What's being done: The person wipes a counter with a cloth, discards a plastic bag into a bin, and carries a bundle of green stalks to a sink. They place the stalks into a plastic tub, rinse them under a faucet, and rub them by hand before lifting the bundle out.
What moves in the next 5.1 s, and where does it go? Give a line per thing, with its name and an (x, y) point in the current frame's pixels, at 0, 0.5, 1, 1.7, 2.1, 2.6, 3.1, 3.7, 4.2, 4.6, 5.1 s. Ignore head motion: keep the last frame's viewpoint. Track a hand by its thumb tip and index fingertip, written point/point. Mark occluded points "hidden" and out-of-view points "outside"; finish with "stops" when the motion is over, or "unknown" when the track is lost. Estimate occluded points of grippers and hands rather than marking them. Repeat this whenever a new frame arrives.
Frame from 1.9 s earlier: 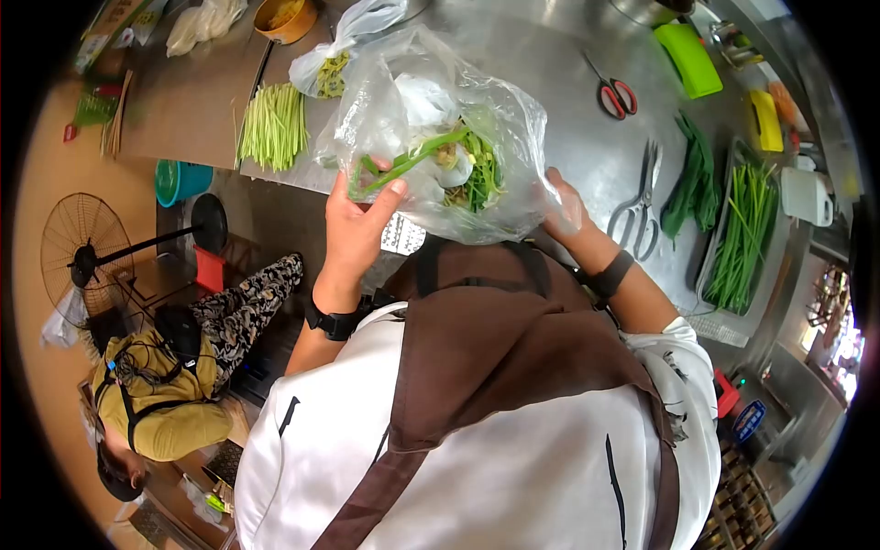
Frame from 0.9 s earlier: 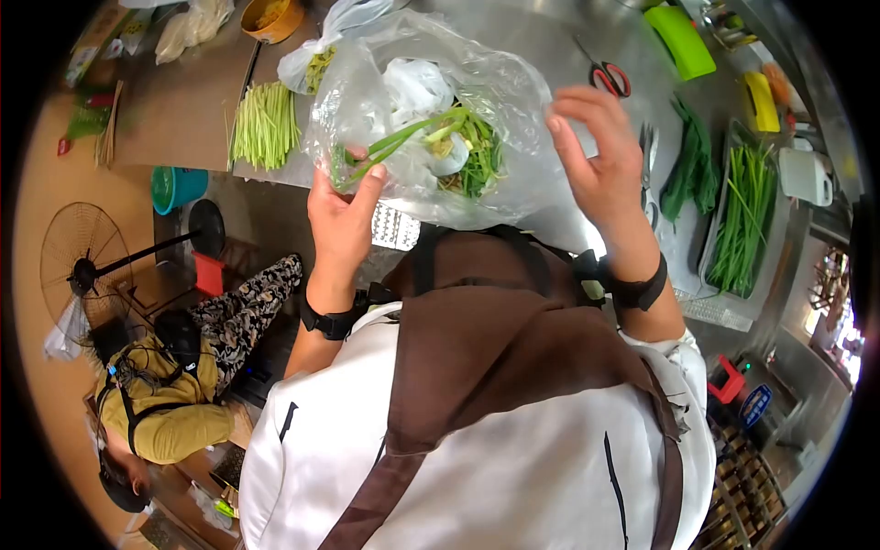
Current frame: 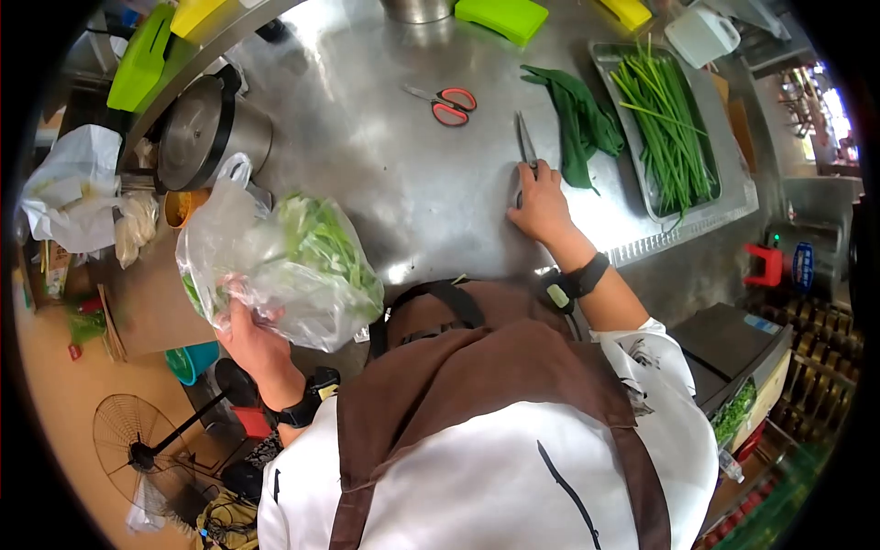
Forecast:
clear plastic bag of vegetable scraps: (282, 264) (263, 310) (240, 351) (274, 391) (316, 352) (392, 332) (382, 340) (383, 350) (425, 325) (457, 310) (494, 310)
silver metal scissors: (531, 165) (501, 55) stops
green cloth: (580, 121) (582, 121) (501, 206) (348, 127) (372, 231) (437, 174) (374, 246) (381, 325) (508, 186) (469, 245) (523, 184)
left hand: (230, 289)/(228, 272) (208, 351)/(209, 337) (207, 386)/(202, 372) (262, 417)/(260, 413) (316, 371)/(307, 357) (385, 349)/(369, 335) (379, 353)/(343, 334) (367, 353)/(345, 328) (399, 342)/(397, 327) (426, 317)/(428, 298) (472, 312)/(484, 296)
right hand: (515, 204)/(525, 163) (550, 111)/(554, 91) (457, 201)/(445, 190) (302, 126)/(293, 106) (343, 259)/(326, 274) (421, 174)/(410, 154) (370, 268)/(344, 241) (363, 327)/(343, 319) (531, 191)/(523, 163) (506, 264)/(492, 246) (545, 259)/(553, 211)

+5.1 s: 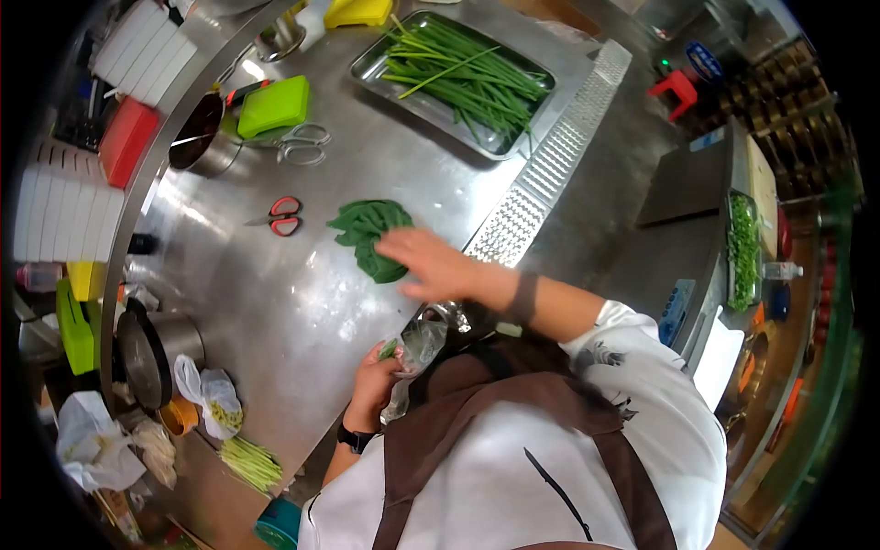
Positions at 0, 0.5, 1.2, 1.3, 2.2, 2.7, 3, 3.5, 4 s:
clear plastic bag of vegetable scraps: (418, 346) (541, 246) (698, 122) (699, 113) (712, 59) (697, 46) (689, 41) outside outside
left hand: (401, 361)/(401, 342) (556, 262)/(563, 238) (644, 109)/(635, 111) (641, 89)/(634, 92) (630, 28)/(627, 32) outside outside (625, 36)/(624, 39) outside
right hand: (407, 284)/(380, 244) (553, 268)/(542, 215) (703, 122)/(698, 120) (708, 114)/(703, 112) (722, 62)/(715, 60) (704, 44)/(700, 46) (691, 37)/(688, 40) outside outside

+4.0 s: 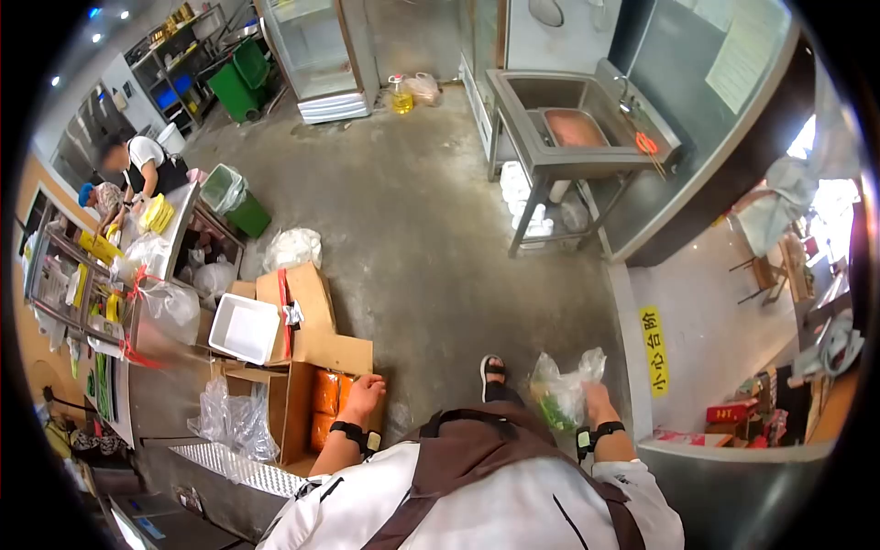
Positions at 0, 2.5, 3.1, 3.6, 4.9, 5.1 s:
clear plastic bag of vegetable scraps: (564, 388) (334, 117) (271, 110) (245, 96) (229, 67) (229, 67)
left hand: (378, 379)/(379, 376) (245, 136)/(246, 139) (242, 137)/(242, 141) (210, 123)/(211, 125) (202, 103)/(202, 105) (204, 106)/(204, 109)
right hand: (582, 376)/(582, 374) (314, 91)/(317, 91) (259, 82)/(261, 83) (228, 70)/(229, 71) (220, 44)/(221, 46) (216, 52)/(216, 54)

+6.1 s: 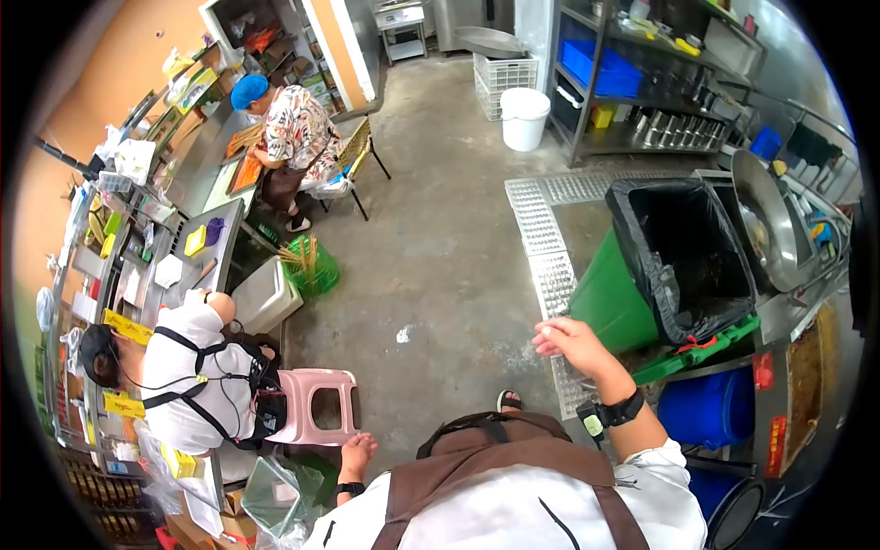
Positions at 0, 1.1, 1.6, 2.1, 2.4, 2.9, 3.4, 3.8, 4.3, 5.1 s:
left hand: (367, 436)/(371, 433) (373, 410)/(379, 406) outside outside outside outside outside outside (281, 421)/(298, 423) (303, 395)/(316, 378)
right hand: (548, 326)/(539, 327) (538, 358)/(531, 357) (522, 355)/(516, 356) (519, 355)/(514, 355) (523, 355)/(518, 355) (519, 355)/(513, 355) (519, 357)/(512, 357) (523, 360)/(517, 360) (521, 367)/(516, 366) (497, 388)/(494, 387)

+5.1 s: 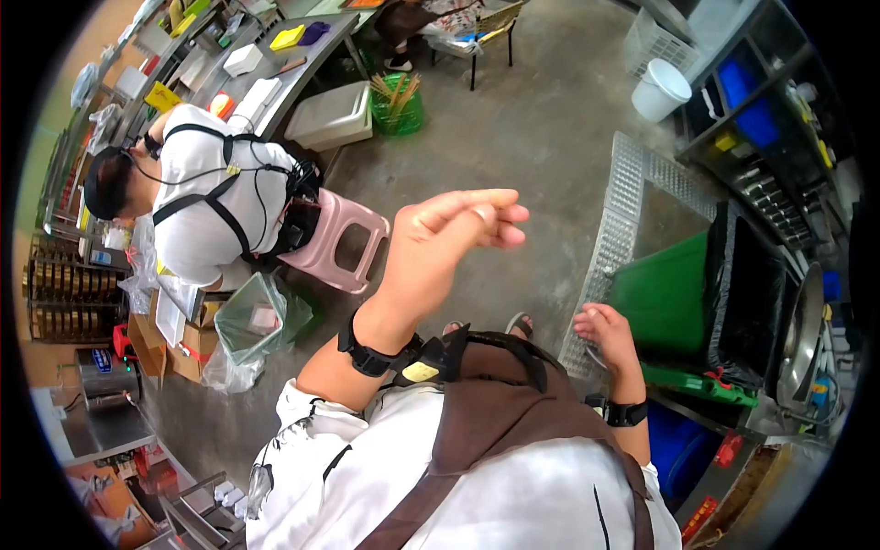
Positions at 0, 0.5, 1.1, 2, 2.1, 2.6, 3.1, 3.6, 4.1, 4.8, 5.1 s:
left hand: (486, 203)/(508, 191) (440, 236)/(445, 230) (378, 291)/(379, 271) (285, 475)/(285, 465) (287, 487)/(288, 479) (310, 510)/(313, 513) (315, 513)/(324, 516) (263, 514)/(266, 516) (203, 495)/(206, 496) (158, 469)/(159, 471) (136, 439)/(138, 440)
right hand: (593, 307)/(584, 303) (563, 283)/(554, 283) (535, 258)/(528, 261) (336, 353)/(341, 352) (317, 369)/(323, 367) (289, 358)/(296, 356) (216, 398)/(219, 393) (194, 409)/(196, 406) (181, 403)/(182, 401) (133, 402)/(136, 401) (140, 384)/(143, 384)

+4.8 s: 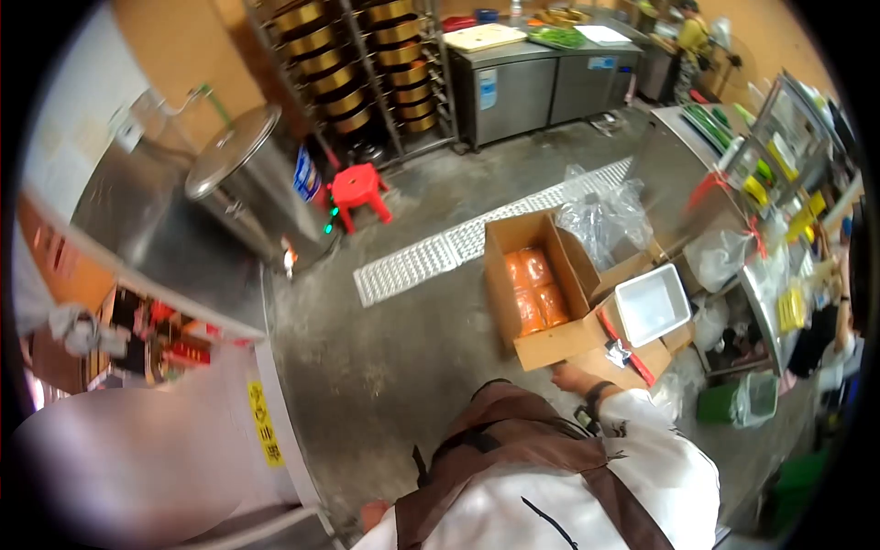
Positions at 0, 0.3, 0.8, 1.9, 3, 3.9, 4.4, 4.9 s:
left hand: (385, 498)/(379, 500) (328, 386)/(327, 389) (341, 256)/(341, 264) (501, 67)/(496, 72) (627, 53)/(626, 56) (652, 52)/(652, 55) (655, 50)/(653, 52) (639, 37)/(634, 37)
right hand: (550, 378)/(558, 380) (552, 346)/(555, 351) (480, 185)/(483, 189) (581, 109)/(580, 115) (672, 72)/(672, 75) (698, 80)/(697, 83) (693, 69)/(691, 72) (672, 51)/(672, 54)

